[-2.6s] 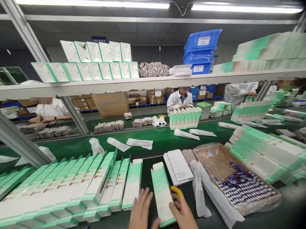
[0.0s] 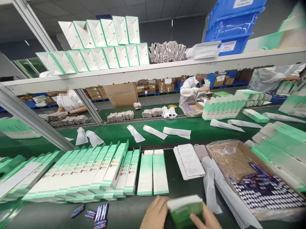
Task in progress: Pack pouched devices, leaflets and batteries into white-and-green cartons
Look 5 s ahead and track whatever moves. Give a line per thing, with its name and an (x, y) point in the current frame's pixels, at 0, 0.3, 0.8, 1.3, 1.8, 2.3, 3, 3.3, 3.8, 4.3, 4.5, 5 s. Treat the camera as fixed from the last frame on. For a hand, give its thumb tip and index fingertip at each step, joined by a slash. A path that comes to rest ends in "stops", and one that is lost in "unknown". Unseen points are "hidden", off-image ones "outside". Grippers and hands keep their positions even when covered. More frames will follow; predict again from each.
white-and-green carton: (160, 173) (160, 173) (160, 173) (160, 173) (160, 173) (160, 173) (161, 166) (149, 162) (148, 168) stops
white-and-green carton: (145, 173) (145, 173) (150, 166) (152, 164) (140, 164) (139, 170) stops
stack of green leaflets: (185, 211) (192, 191) (169, 183) (171, 179) (169, 181) (172, 181) (190, 162) (166, 164) (165, 165) (167, 162) (166, 156) (166, 156)
left hand: outside/(175, 204) (153, 190)/(152, 174) (154, 189)/(149, 170) (150, 184)/(151, 167) (141, 177)/(147, 165) (163, 181)/(162, 170) (156, 185)/(155, 168) (153, 177)/(150, 162) (169, 198)/(166, 176) (166, 174)/(160, 163) (163, 175)/(165, 169) unknown
right hand: (190, 212)/(187, 202) (195, 185)/(190, 174) (173, 177)/(168, 171) (175, 173)/(172, 166) (173, 175)/(170, 167) (177, 174)/(173, 167) (190, 158)/(193, 151) (169, 159)/(169, 150) (171, 185)/(165, 174) (179, 172)/(174, 163) (178, 197)/(169, 181) (204, 176)/(199, 173)

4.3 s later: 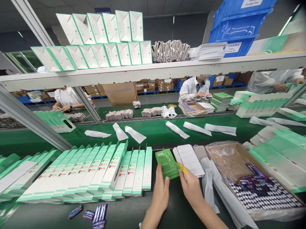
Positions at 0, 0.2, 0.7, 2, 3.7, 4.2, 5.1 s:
single green leaflet: hidden (167, 179) hidden (187, 197) (192, 194) (183, 186) (190, 212)
white instruction leaflet: (190, 160) (190, 160) (190, 158) (176, 198) (182, 197) (171, 182) (185, 200)
small grey cloth pouch: (200, 152) (200, 152) (200, 152) (199, 152) (181, 184) (174, 185) (184, 203)
device in translucent white pouch: (135, 134) (135, 134) (135, 134) (135, 134) (135, 134) (135, 134) (191, 167)
left hand: (166, 175)/(161, 164) (164, 176)/(165, 170) unknown
right hand: (180, 173)/(175, 164) (178, 199)/(170, 183) (204, 178)/(199, 174) (195, 153)/(192, 147) (180, 174)/(175, 168) (172, 147)/(170, 145) (182, 155)/(185, 157)

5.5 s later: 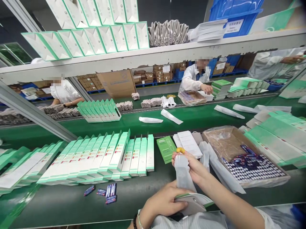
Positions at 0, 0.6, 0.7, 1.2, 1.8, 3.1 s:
white-and-green carton: (151, 153) (151, 153) (151, 153) (151, 153) (151, 153) (171, 169)
single green leaflet: (203, 205) (181, 170) (180, 166) (165, 161) (171, 158) (197, 139)
white instruction leaflet: (194, 202) (170, 171) (170, 167) (175, 173) hidden (190, 160)
small grey cloth pouch: (192, 204) (171, 169) (170, 164) hidden hidden hidden
device in translucent white pouch: (183, 172) (200, 153) (192, 163) (176, 169) (171, 161) (205, 150)
left hand: (187, 207)/(199, 195) (171, 168)/(171, 164) (169, 162)/(168, 158) (167, 161)/(169, 155) (176, 167)/(168, 152) (172, 173)/(171, 162)
right hand: (177, 154)/(179, 152) (192, 146)/(189, 148) (185, 150)/(184, 152) (172, 159)/(171, 142) (170, 162)/(173, 144) (202, 129)/(197, 122)

